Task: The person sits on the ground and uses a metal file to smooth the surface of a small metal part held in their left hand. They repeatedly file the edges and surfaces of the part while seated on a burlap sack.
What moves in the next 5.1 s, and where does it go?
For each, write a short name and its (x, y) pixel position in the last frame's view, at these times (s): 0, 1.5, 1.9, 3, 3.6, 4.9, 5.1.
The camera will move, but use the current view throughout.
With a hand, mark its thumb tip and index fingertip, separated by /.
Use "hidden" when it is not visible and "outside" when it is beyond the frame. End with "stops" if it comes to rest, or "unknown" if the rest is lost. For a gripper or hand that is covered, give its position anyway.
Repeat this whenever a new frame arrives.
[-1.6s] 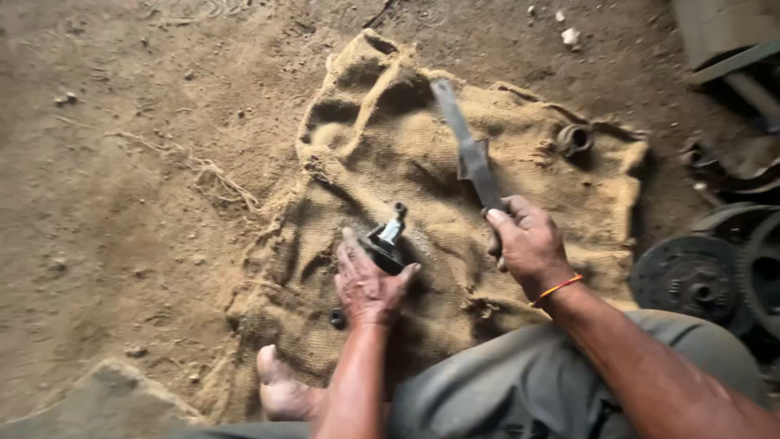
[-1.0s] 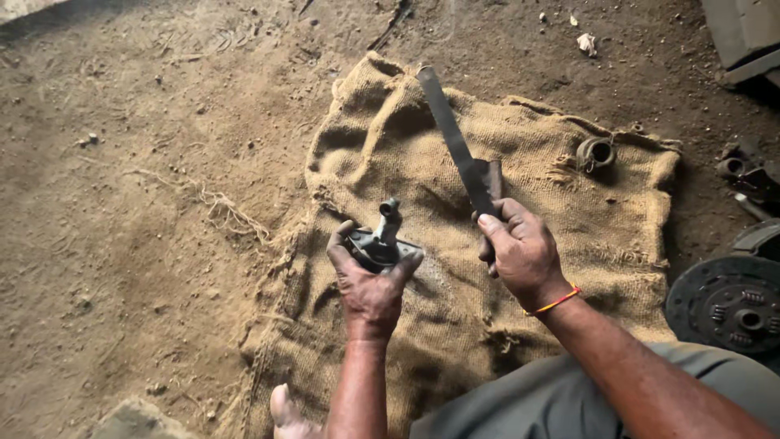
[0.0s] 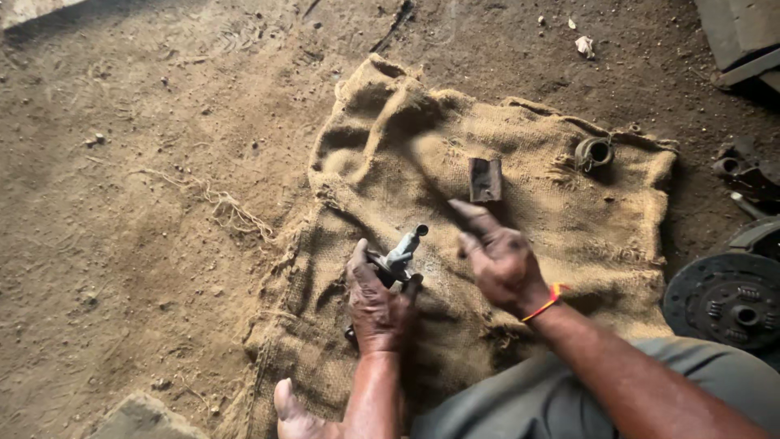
flat metal file blade: (433, 185) (354, 233) (360, 243) (372, 234) (373, 217) (374, 231) (372, 225)
small metal part with silver stem and dark flange: (396, 262) (399, 263) (390, 260) (396, 258) (404, 247) (392, 254) (395, 253)
left hand: (419, 278)/(361, 243) (413, 275)/(359, 255) (398, 271)/(364, 263) (398, 263)/(364, 249) (408, 268)/(373, 230) (408, 269)/(366, 245) (411, 267)/(374, 246)
right hand: (466, 236)/(452, 204) (429, 278)/(431, 270) (437, 281)/(441, 275) (438, 277)/(439, 265) (436, 264)/(438, 251) (439, 271)/(444, 258) (437, 256)/(444, 250)

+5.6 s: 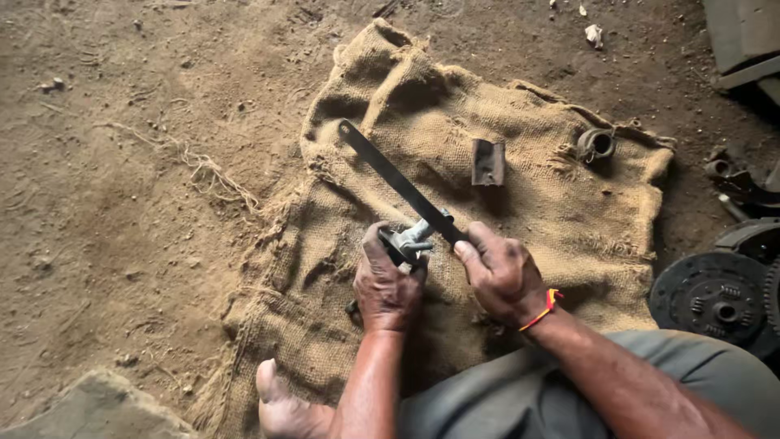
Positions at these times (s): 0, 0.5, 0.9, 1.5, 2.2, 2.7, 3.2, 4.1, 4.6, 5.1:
flat metal file blade: (400, 183) (383, 187) (379, 186) (395, 209) (395, 185) (381, 193) (396, 201) (385, 196) (381, 190) (402, 185)
left hand: (425, 258)/(380, 223) (423, 255)/(379, 223) (421, 248)/(374, 222) (417, 246)/(373, 220) (427, 256)/(385, 223) (416, 247)/(371, 224) (419, 244)/(380, 222) (420, 236)/(375, 219) (426, 255)/(382, 225) (421, 248)/(379, 222)
right hand: (460, 241)/(466, 248) (439, 247)/(445, 247) (438, 246)/(443, 240) (443, 262)/(451, 249) (445, 239)/(445, 230) (444, 254)/(447, 243) (445, 257)/(447, 246) (440, 270)/(445, 257) (440, 248)/(441, 238) (444, 249)/(444, 228)

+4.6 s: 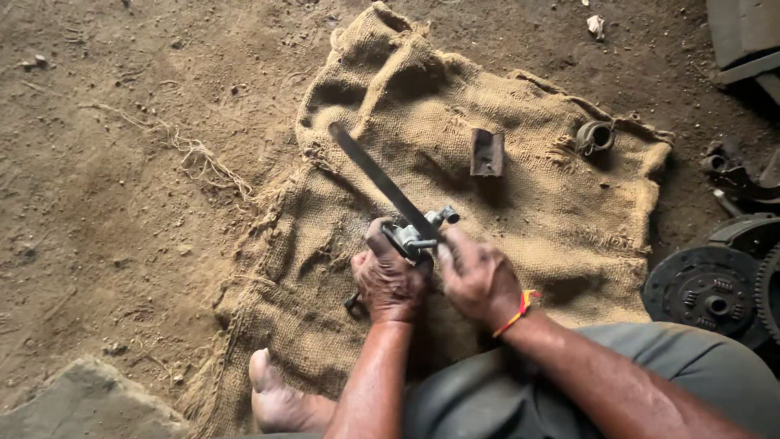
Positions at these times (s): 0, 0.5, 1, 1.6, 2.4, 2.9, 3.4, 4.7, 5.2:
flat metal file blade: (384, 183) (405, 178) (400, 181) (396, 163) (415, 181) (387, 198) (393, 196) (398, 192) (491, 125)
small metal part with silver stem and dark flange: (413, 238) (413, 232) (411, 217) (406, 225) (392, 231) (391, 230) (387, 228) (389, 223) (386, 231)
left hand: (427, 249)/(384, 219) (422, 243)/(381, 215) (406, 233)/(381, 217) (408, 245)/(371, 219) (420, 250)/(355, 216) (411, 250)/(349, 212) (409, 250)/(350, 214) (412, 252)/(353, 207) (412, 253)/(356, 211)
right hand: (443, 242)/(444, 232) (446, 243)/(447, 223) (452, 242)/(456, 231) (439, 212)/(447, 204) (455, 228)/(450, 201) (437, 248)/(425, 214) (443, 254)/(429, 220) (440, 251)/(433, 223) (469, 208)/(464, 203)

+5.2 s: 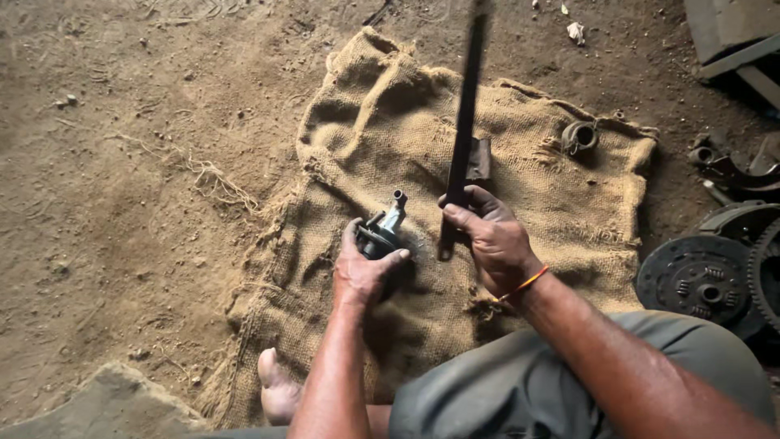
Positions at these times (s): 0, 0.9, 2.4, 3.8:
flat metal file blade: (464, 128) (410, 177) (492, 182) (416, 228)
left hand: (407, 254)/(355, 217) (387, 253)/(351, 221) (362, 231)/(367, 239) (407, 250)/(335, 216)
right hand: (450, 208)/(445, 203) (436, 238)/(430, 198) (474, 185)/(476, 175) (435, 253)/(411, 207)

